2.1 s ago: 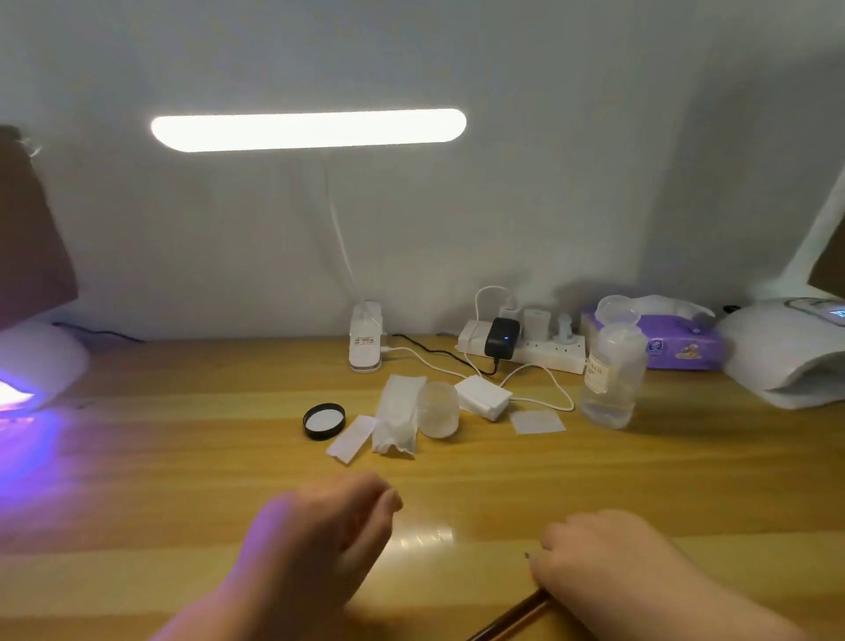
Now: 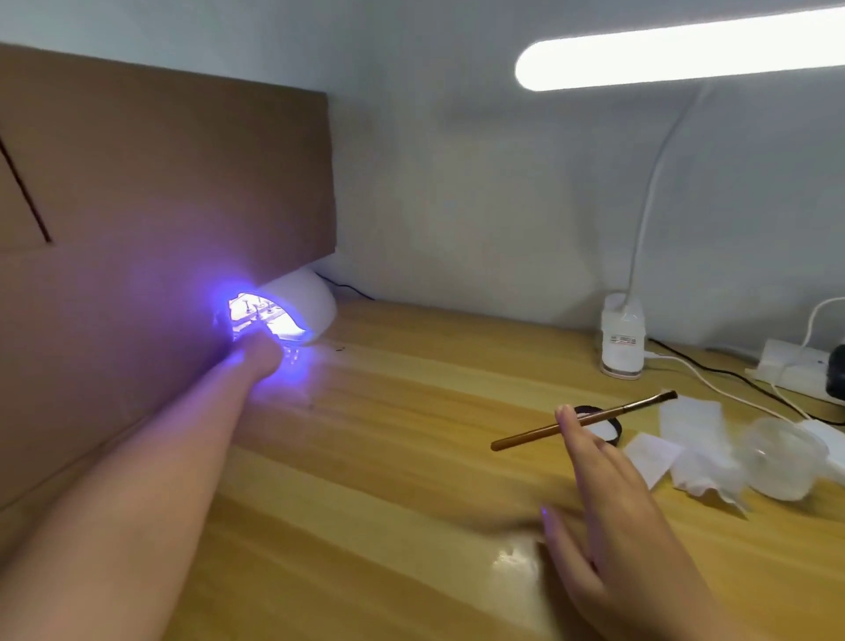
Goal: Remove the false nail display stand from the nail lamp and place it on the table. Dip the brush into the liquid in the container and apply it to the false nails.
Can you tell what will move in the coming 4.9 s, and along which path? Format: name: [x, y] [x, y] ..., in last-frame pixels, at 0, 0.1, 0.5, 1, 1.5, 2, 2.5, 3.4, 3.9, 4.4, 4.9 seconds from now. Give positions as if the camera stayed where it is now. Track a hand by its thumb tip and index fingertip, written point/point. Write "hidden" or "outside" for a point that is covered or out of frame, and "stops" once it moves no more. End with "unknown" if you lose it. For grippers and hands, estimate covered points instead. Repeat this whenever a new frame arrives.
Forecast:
brown-handled nail brush: [584, 420] [583, 427] [580, 431] [576, 437] [588, 393] [801, 444] outside outside [780, 525] [734, 475] [673, 335]
wooden false nail display stand: hidden hidden hidden [272, 325] [284, 367] [361, 405] [548, 396] outside outside outside outside
pink false nail on metal peg: hidden hidden hidden hidden hidden [390, 379] [609, 348] outside outside stops
pink false nail on metal peg: hidden hidden hidden hidden hidden [381, 391] [599, 369] [809, 492] outside stops

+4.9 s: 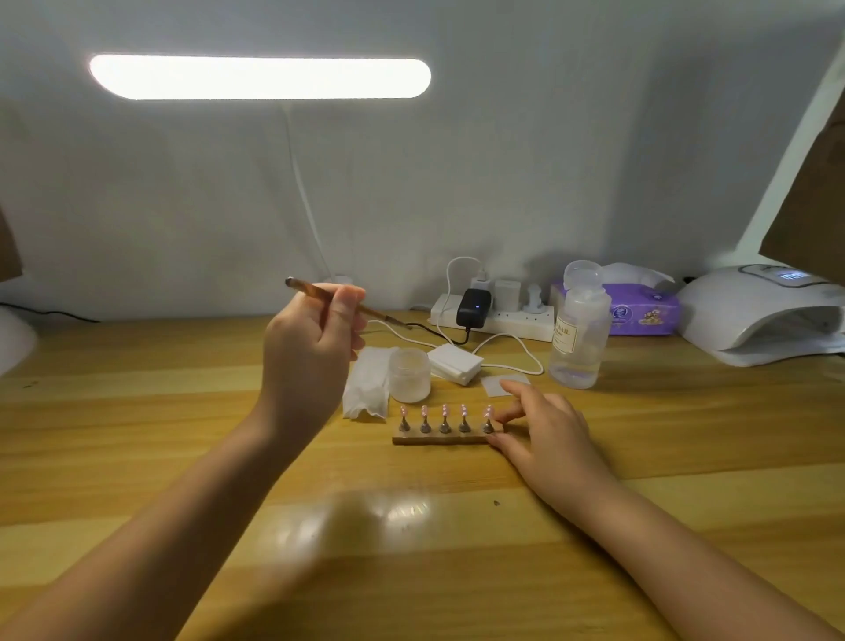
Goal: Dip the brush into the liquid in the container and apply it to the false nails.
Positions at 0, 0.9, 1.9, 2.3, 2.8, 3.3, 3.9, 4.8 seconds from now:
brown-handled nail brush: [346, 303] [395, 328] [358, 360] [354, 386] [369, 409] [390, 416] [389, 422] [409, 442]
left hand: [341, 286]/[358, 296] [396, 308]/[397, 319] [354, 351]/[364, 351] [361, 375]/[376, 373] [385, 393]/[392, 393] [406, 406]/[417, 397] [408, 412]/[419, 405] [430, 427]/[440, 414]
right hand: [485, 423]/[496, 366] [487, 421]/[496, 375] [485, 421]/[492, 400] [492, 418]/[498, 416] [475, 413]/[486, 425] [483, 415]/[483, 418] [491, 407]/[492, 408] [483, 406]/[483, 408]

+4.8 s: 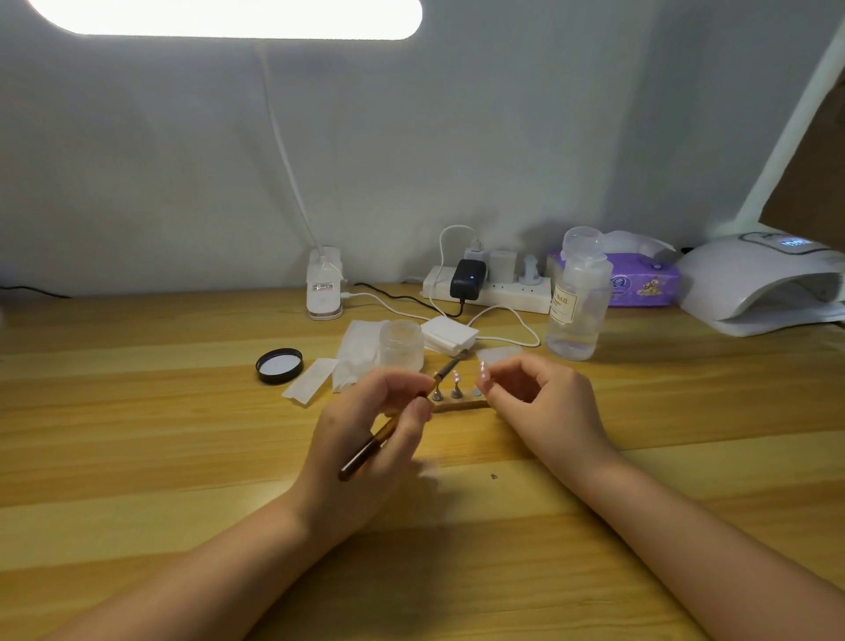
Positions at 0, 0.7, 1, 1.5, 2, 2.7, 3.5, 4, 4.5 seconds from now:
brown-handled nail brush: [403, 415] [414, 427] [407, 420] [409, 420] [414, 419] [408, 438] [412, 416] [402, 414] [407, 424]
left hand: [425, 399]/[435, 385] [437, 408]/[445, 401] [425, 402]/[441, 393] [429, 402]/[441, 391] [435, 406]/[449, 387] [429, 416]/[441, 416] [430, 401]/[443, 385] [414, 394]/[430, 385] [427, 406]/[445, 397]

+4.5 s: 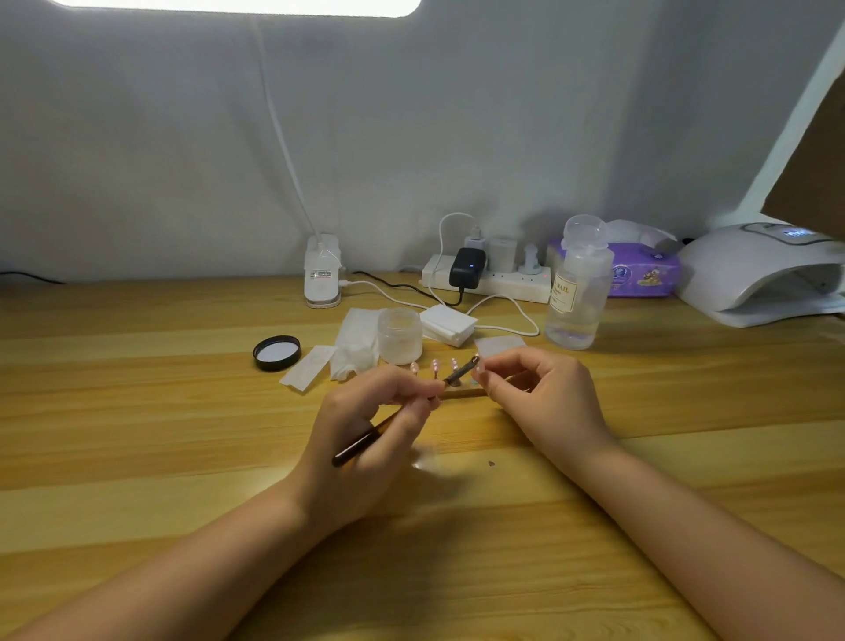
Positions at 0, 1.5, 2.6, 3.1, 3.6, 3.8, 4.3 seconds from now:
brown-handled nail brush: [405, 410] [408, 415] [392, 398] [395, 414] [400, 417] [412, 405] [417, 409]
left hand: [425, 392]/[443, 383] [426, 394]/[447, 387] [412, 376]/[429, 364] [412, 389]/[436, 383] [421, 394]/[442, 386] [431, 392]/[448, 371] [438, 396]/[455, 373]
right hand: [476, 370]/[477, 374] [480, 369]/[479, 366] [474, 365]/[475, 366] [480, 360]/[482, 356] [479, 367]/[477, 368] stops

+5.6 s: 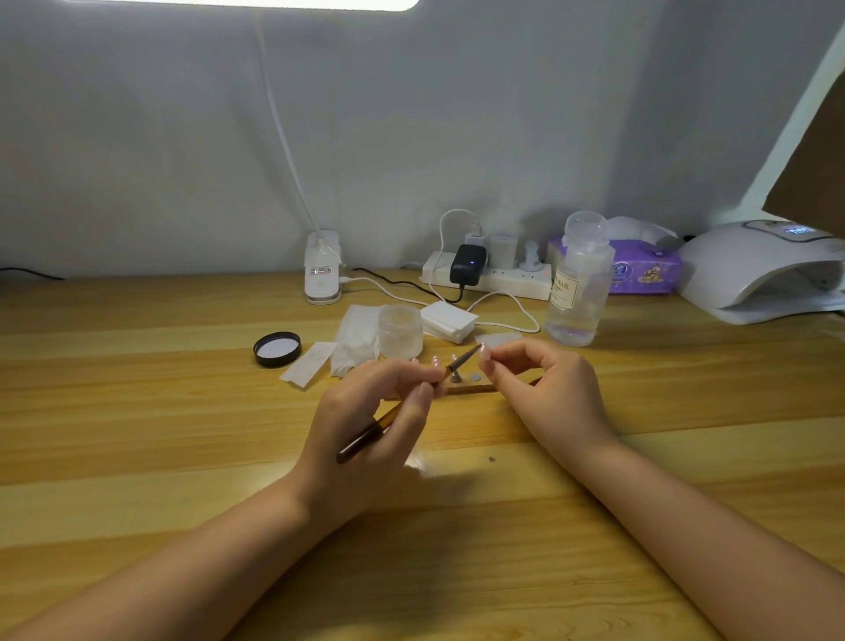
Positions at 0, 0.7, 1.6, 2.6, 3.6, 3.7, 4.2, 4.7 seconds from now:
brown-handled nail brush: [409, 402] [405, 394] [411, 398] [406, 406] [374, 371] [374, 371] [386, 374] [385, 374]
left hand: [426, 385]/[444, 368] [419, 373]/[439, 360] [424, 379]/[443, 361] [420, 380]/[444, 369] [387, 352]/[407, 342] [385, 350]/[405, 340] [401, 362]/[407, 333] [400, 361]/[403, 329]
right hand: [481, 357]/[479, 361] [479, 357]/[477, 359] [478, 358]/[479, 362] [484, 365]/[480, 359] [470, 357]/[480, 365] [468, 361]/[477, 365] [468, 373]/[497, 363] [458, 374]/[478, 389]

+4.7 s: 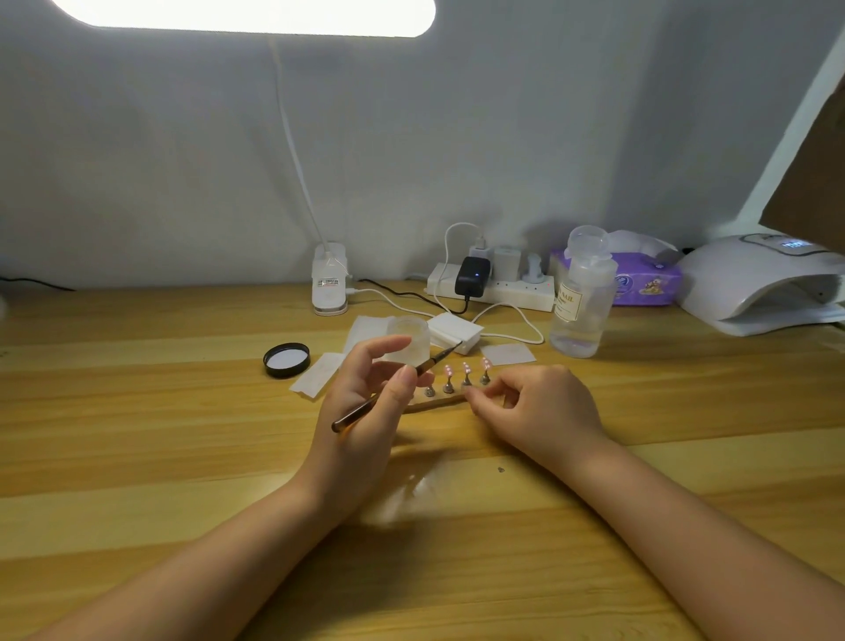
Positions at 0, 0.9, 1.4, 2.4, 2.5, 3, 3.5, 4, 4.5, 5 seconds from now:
brown-handled nail brush: [396, 386] [399, 387] [459, 394] [415, 369] [389, 378] [370, 380] [387, 396] [403, 411] [410, 410] [412, 411]
pink false nail on metal peg: [466, 375] [466, 375] [466, 375] [466, 375] [466, 375] [472, 373] [473, 370] [479, 360] stops
left hand: [411, 373]/[414, 342] [415, 371]/[420, 342] [502, 420]/[491, 365] [458, 372]/[443, 338] [421, 359]/[421, 363] [390, 352]/[410, 352] [415, 372]/[423, 351] [430, 382]/[440, 370] [439, 388]/[454, 367] [443, 392]/[450, 366]
right hand: [466, 386]/[485, 400] [468, 372]/[474, 379] [579, 319]/[551, 328] [486, 343]/[490, 367] [475, 364]/[484, 381] [460, 367]/[466, 373] [467, 371]/[469, 374] [475, 363]/[474, 356] stops

